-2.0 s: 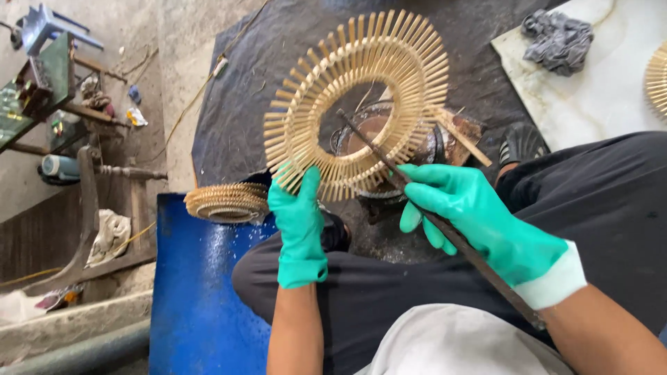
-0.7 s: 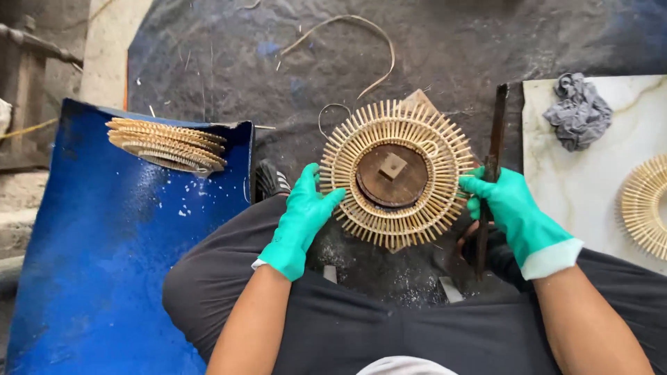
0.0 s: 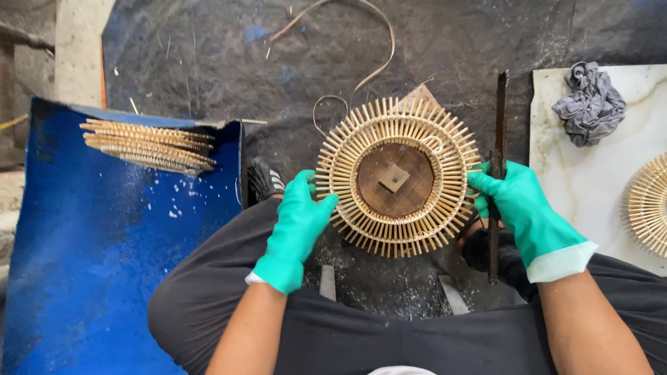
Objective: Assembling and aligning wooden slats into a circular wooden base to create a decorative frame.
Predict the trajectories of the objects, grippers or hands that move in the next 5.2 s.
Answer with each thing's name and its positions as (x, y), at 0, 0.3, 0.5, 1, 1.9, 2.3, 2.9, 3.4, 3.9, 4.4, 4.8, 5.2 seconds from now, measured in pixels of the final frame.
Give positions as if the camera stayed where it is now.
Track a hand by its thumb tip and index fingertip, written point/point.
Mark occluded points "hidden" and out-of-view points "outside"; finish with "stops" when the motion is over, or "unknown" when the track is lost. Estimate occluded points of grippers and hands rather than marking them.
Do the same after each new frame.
round woven bamboo slat frame: (398, 177) (401, 182) (400, 185) (397, 190) (396, 191) (400, 196) (398, 195) (397, 205) (392, 199) stops
long dark metal bar: (497, 177) (496, 182) (496, 185) (525, 247) (576, 356) outside (587, 373) outside outside (516, 340) (498, 344) (498, 331)
brown wooden disc with square block: (395, 179) (395, 179) (395, 179) (406, 187) (405, 189) (410, 196) (410, 196) (406, 211) (402, 199) stops
left hand: (334, 197)/(313, 171) (405, 214)/(394, 167) (418, 221)/(400, 169) (402, 225)/(408, 175) (394, 223)/(400, 163) (394, 218)/(409, 172) (388, 221)/(410, 176) (383, 227)/(417, 190) (399, 228)/(397, 172) stops
right hand: (472, 174)/(473, 177) (470, 181)/(472, 182) (470, 183)/(470, 185) (501, 197)/(494, 204) (499, 306)/(488, 278) (488, 308)/(476, 282) (488, 309)/(477, 287) (493, 307)/(483, 285) (627, 334)/(550, 301) (513, 297)/(502, 269) (497, 297)/(490, 271) (498, 297)/(487, 271)

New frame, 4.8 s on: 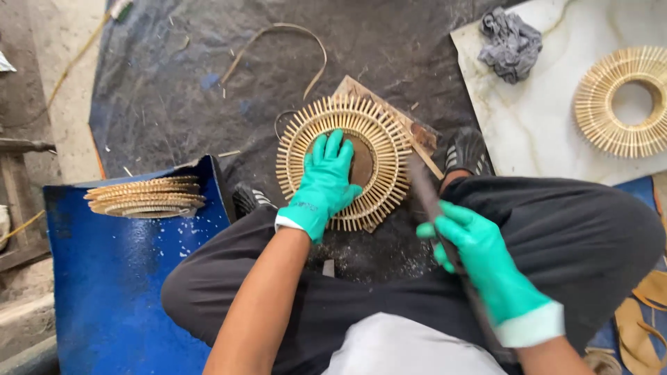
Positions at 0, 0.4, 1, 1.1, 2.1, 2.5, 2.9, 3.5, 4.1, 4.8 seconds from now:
long dark metal bar: (459, 258) (460, 250) (463, 257) (462, 254) (437, 239) (451, 245) (466, 260) (459, 246) (468, 263) (466, 258)
left hand: (359, 190)/(348, 140) (358, 190)/(347, 139) (358, 192)/(359, 148) (356, 193)/(361, 153) (359, 188)/(341, 139) (354, 189)/(344, 139) (351, 190)/(345, 141) (361, 190)/(351, 141) (356, 188)/(348, 139) (361, 189)/(360, 151)
right hand: (445, 216)/(441, 199) (448, 218)/(440, 201) (448, 216)/(440, 201) (448, 215)/(441, 199) (424, 206)/(416, 190) (434, 210)/(426, 194) (448, 217)/(437, 201) (441, 206)/(432, 192) (451, 217)/(444, 202) (449, 217)/(440, 204)

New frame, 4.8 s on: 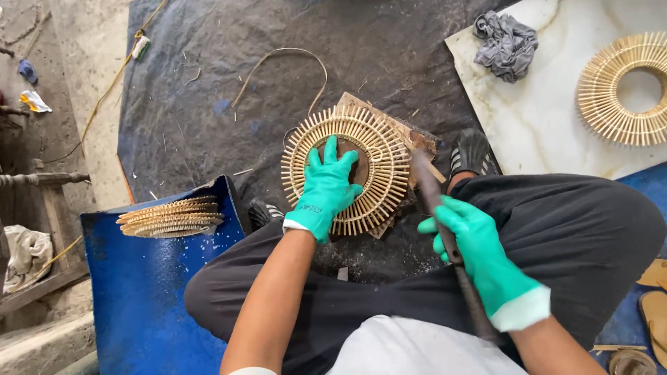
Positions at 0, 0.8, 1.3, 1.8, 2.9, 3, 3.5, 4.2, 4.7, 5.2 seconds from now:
long dark metal bar: (452, 247) (459, 262) (460, 263) (455, 255) (349, 157) stops
brown wooden disc with square block: (353, 168) (347, 160) (353, 165) (354, 168) (344, 183) (341, 180) (344, 180) (340, 176) stops
left hand: (358, 193)/(355, 157) (357, 195)/(361, 164) (361, 191)/(355, 154) (364, 193)/(344, 149) (308, 174)/(303, 165) (311, 170)/(300, 155) (332, 150)/(326, 150) (305, 174)/(292, 162) (328, 191)/(307, 162) (293, 179)/(291, 166)
right hand: (442, 212)/(434, 201) (441, 218)/(431, 208) (444, 217)/(434, 207) (442, 215)/(434, 204) (409, 148)/(413, 137) (401, 124)/(408, 123) (348, 153)/(359, 154) (353, 135)/(378, 137) (336, 143)/(359, 143) (351, 91)/(370, 101)

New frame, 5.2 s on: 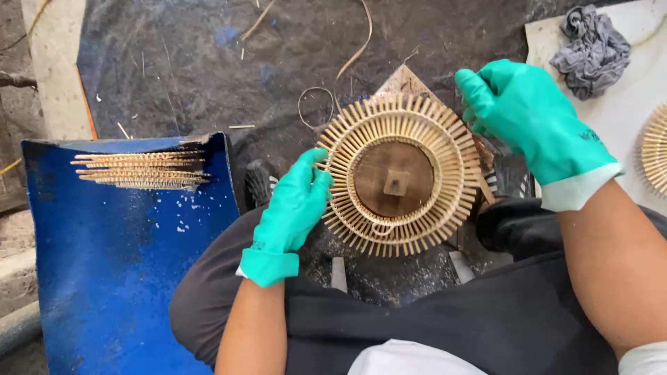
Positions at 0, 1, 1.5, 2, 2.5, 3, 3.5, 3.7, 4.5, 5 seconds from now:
round woven bamboo slat frame: (398, 175) (398, 180) (395, 171) (389, 172) (387, 173) (381, 177) (385, 181) (385, 175) (389, 185) (344, 167)
brown wooden disc with square block: (394, 179) (399, 183) (389, 171) (383, 173) (381, 174) (379, 178) (385, 183) (379, 177) (373, 180) (373, 180)
left hand: (326, 176)/(323, 153) (362, 201)/(350, 158) (328, 161)/(330, 144) (353, 146)/(361, 121) (342, 148)/(351, 130) (348, 171)/(343, 139) (350, 178)/(348, 150) (332, 174)/(332, 156) (375, 262)/(398, 233) (257, 220)/(235, 193)
right hand: (452, 81)/(464, 98) (387, 138)/(414, 137) (499, 73)/(507, 77) (455, 130)/(480, 141) (444, 148)/(466, 166) (380, 141)/(409, 140) (382, 138)/(412, 136) (416, 105)/(434, 100) (458, 140)/(447, 148) (488, 145)/(473, 121)

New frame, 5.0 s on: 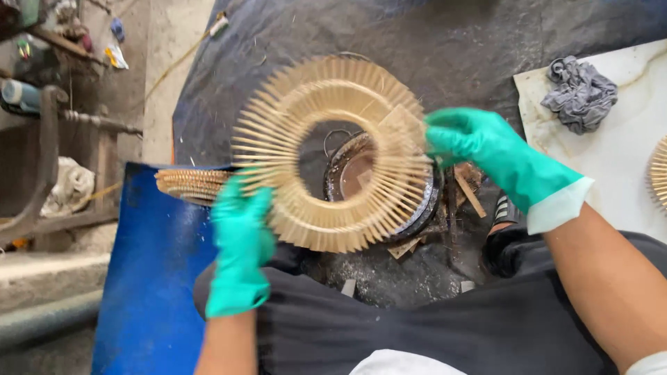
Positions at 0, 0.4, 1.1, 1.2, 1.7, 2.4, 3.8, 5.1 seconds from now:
round woven bamboo slat frame: (331, 154) (369, 173) (361, 175) (364, 177) (369, 175) (367, 173) (373, 183) (377, 186)
left hand: (270, 193)/(257, 173) (318, 194)/(314, 181) (381, 207)/(380, 148) (379, 207)/(383, 148) (376, 210)/(367, 154) (369, 214)/(380, 147) (308, 173)/(320, 179) (351, 189)/(323, 160)
right hand: (432, 134)/(430, 126) (418, 152)/(425, 160) (413, 162)/(430, 167) (414, 165)/(432, 169) (451, 130)/(471, 132) (457, 128)/(476, 124) (432, 141)/(430, 153) (449, 198)/(488, 193)

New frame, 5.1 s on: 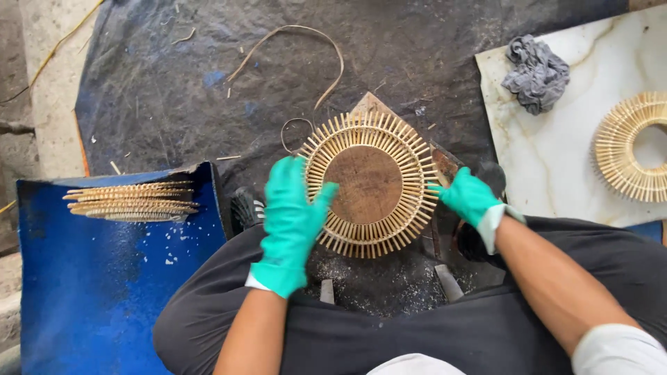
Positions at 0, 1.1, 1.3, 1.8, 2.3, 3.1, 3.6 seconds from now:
round woven bamboo slat frame: (365, 185) (373, 183) (373, 187) (373, 187) (373, 187) (371, 174) (368, 178)
long dark metal bar: (436, 203) (481, 177) (439, 231) (459, 222) (471, 206) (477, 166) (489, 159)
brown wooden disc with square block: (363, 184) (375, 181) (374, 190) (374, 190) (374, 190) (368, 171) (365, 178)
thin flat bamboo stick: hidden hidden (395, 191) (408, 211) (418, 191) (457, 174) (472, 166)
left hand: (336, 192)/(300, 161) (375, 215)/(362, 171) (380, 203)/(356, 167) (370, 188)/(368, 191) (409, 201)/(405, 188) (384, 206)/(365, 153) (383, 204)/(357, 153)
right hand: (430, 186)/(465, 177) (470, 190)/(452, 195) (440, 228)/(426, 238) (452, 225)/(447, 220) (453, 211)/(447, 203) (460, 176)/(469, 173) (469, 167)/(478, 169)

